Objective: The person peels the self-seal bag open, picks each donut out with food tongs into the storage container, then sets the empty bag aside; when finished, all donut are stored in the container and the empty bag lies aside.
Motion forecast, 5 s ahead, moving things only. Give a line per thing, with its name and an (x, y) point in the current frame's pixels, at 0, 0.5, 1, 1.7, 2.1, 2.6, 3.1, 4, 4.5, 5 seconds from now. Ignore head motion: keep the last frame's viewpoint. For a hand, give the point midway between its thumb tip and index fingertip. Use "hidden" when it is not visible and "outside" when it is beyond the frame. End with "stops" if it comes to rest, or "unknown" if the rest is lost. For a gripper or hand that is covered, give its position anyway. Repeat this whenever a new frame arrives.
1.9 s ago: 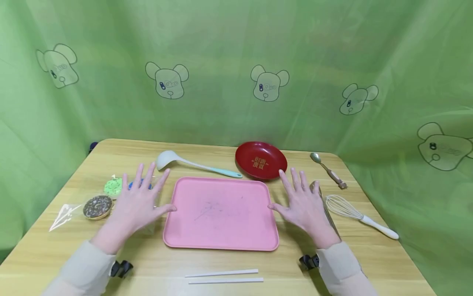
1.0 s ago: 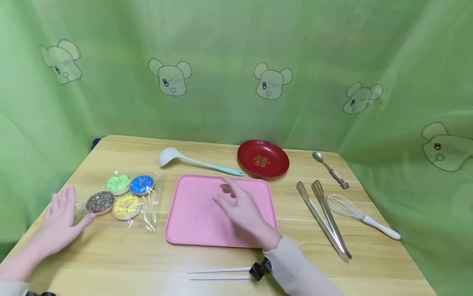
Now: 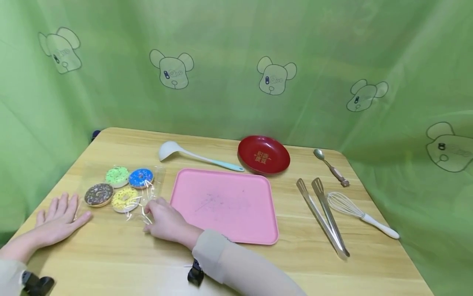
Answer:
right hand: (158, 220) (161, 222) (161, 222) (168, 214) (178, 211) (179, 210) (168, 207) (179, 205) (172, 195) (173, 196)

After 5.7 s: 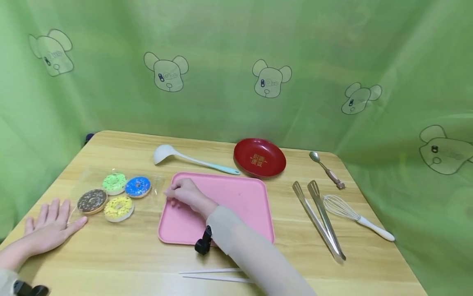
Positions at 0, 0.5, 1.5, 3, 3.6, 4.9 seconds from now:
right hand: (178, 194) (167, 191) (179, 187) (183, 184) (191, 178) (277, 198)

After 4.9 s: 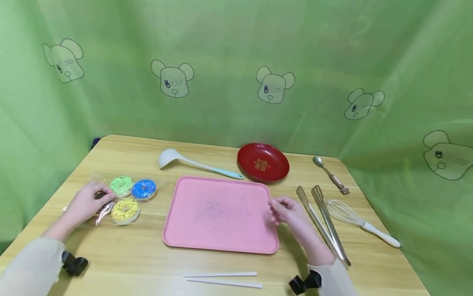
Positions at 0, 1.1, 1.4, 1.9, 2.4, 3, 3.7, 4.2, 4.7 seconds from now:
metal food tongs: (326, 226) (326, 226) (325, 225) (323, 222) (317, 208) (284, 195) (215, 202) (191, 204) (182, 206)
left hand: (128, 194) (117, 184) stops
right hand: (281, 202) (347, 221) (338, 220) (335, 219) (326, 207) (296, 201) (231, 204) (205, 207) (196, 207)

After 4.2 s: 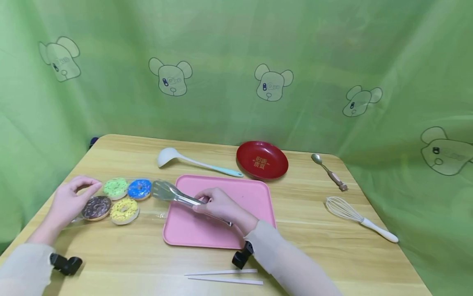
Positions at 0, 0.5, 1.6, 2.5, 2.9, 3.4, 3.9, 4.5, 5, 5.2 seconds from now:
metal food tongs: (191, 202) (182, 205) (181, 204) (229, 209) (255, 214) (281, 225) (283, 225) (287, 217) (266, 206) (256, 203)
blue frosted donut: (140, 189) (140, 189) (138, 188) (187, 184) (213, 186) (241, 193) stops
right hand: (205, 205) (195, 206) (196, 205) (244, 210) (269, 217) (293, 226) (295, 225) (301, 217) (281, 209) (271, 207)

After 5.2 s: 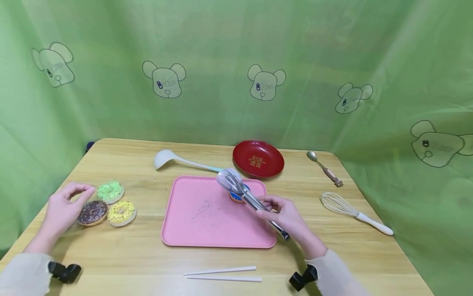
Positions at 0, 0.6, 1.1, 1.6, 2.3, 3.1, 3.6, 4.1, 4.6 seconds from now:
metal food tongs: (252, 201) (209, 200) (182, 202) (170, 206) (162, 213) (183, 209) (209, 209) (238, 215) (263, 228)
yellow frosted donut: (122, 213) (122, 213) (122, 213) (122, 213) (120, 214) (142, 203) (169, 199) (198, 199) (221, 206)
right hand: (268, 204) (226, 202) (199, 204) (185, 207) (178, 213) (200, 210) (226, 210) (253, 216) (277, 228)

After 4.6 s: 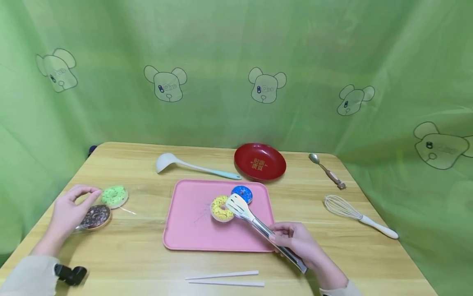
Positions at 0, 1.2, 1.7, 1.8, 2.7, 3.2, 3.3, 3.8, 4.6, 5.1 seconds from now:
metal food tongs: (265, 231) (287, 246) (281, 235) (274, 230) (211, 212) (181, 210) (175, 210) (158, 206) (154, 204) (164, 207)
yellow frosted donut: (222, 209) (244, 221) stops
right hand: (279, 232) (300, 245) (294, 233) (288, 230) (226, 214) (197, 213) (192, 212) (175, 208) (171, 204) (180, 207)

